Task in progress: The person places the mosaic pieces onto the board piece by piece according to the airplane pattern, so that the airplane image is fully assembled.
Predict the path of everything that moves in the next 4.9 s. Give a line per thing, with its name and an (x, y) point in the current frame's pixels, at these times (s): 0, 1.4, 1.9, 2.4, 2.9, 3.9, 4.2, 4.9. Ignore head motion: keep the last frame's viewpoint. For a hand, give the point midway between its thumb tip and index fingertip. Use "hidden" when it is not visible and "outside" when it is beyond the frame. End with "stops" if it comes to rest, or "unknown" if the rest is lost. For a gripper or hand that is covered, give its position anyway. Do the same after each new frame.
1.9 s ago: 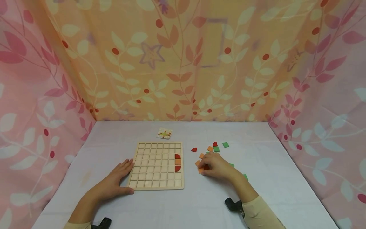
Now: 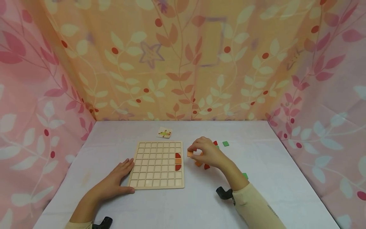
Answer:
orange square tile: (190, 154) (171, 162) stops
right hand: (188, 156) (169, 162) (169, 163) (169, 163) (174, 157) (196, 160) (196, 162) (197, 165)

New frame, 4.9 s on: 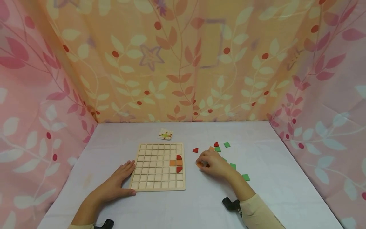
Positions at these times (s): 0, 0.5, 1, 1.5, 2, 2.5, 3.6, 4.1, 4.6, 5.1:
orange square tile: (199, 165) (199, 166) (199, 166) (197, 163) (191, 161) (180, 161) (172, 167) stops
right hand: (198, 167) (198, 167) (197, 167) (196, 165) (190, 162) (179, 162) (169, 168) (170, 169) stops

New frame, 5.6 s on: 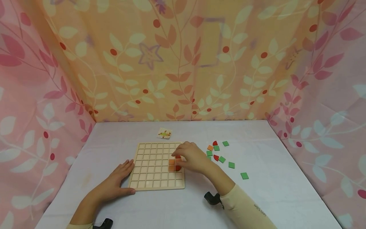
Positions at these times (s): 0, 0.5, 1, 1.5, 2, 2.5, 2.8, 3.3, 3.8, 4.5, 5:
green square tile: (244, 176) (244, 176) (244, 176) (244, 176) (245, 176) (244, 176) (245, 176) (242, 170) (232, 163) (213, 154) (197, 153)
right hand: (173, 161) (201, 155) (231, 160) (244, 173) (245, 178) (245, 179) (245, 178) (243, 173) (233, 165) (214, 156) (197, 155)

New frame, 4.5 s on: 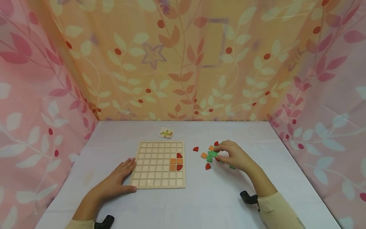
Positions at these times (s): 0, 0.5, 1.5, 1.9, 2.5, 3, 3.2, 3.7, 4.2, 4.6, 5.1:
green square tile: (214, 154) (198, 153) (174, 156) (169, 159) (166, 161) stops
right hand: (215, 156) (198, 155) (174, 158) (168, 160) (165, 161) (165, 162) (165, 162) (165, 162) (171, 155) (191, 153) (217, 155)

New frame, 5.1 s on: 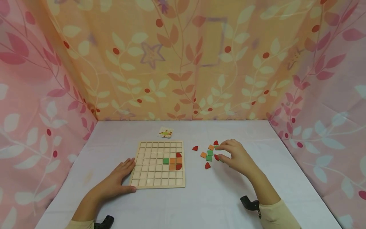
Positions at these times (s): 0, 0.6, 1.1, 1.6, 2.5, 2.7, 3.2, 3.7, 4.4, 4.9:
green square tile: (232, 165) (232, 165) (232, 165) (232, 165) (232, 162) (230, 157) (216, 149) (197, 148) (174, 156) (165, 164)
right hand: (217, 154) (230, 160) (232, 164) (231, 166) (231, 163) (230, 158) (216, 150) (195, 149) (173, 157) (163, 164)

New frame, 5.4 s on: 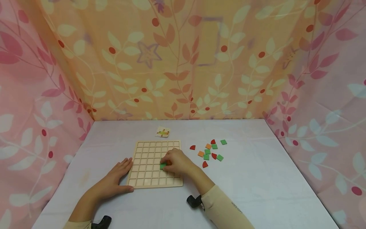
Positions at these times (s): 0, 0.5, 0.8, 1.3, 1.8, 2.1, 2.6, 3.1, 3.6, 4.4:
right hand: (160, 168) (160, 169) (159, 169) (161, 165) (180, 158) (196, 156) (211, 154) (216, 154) (217, 157) (218, 158)

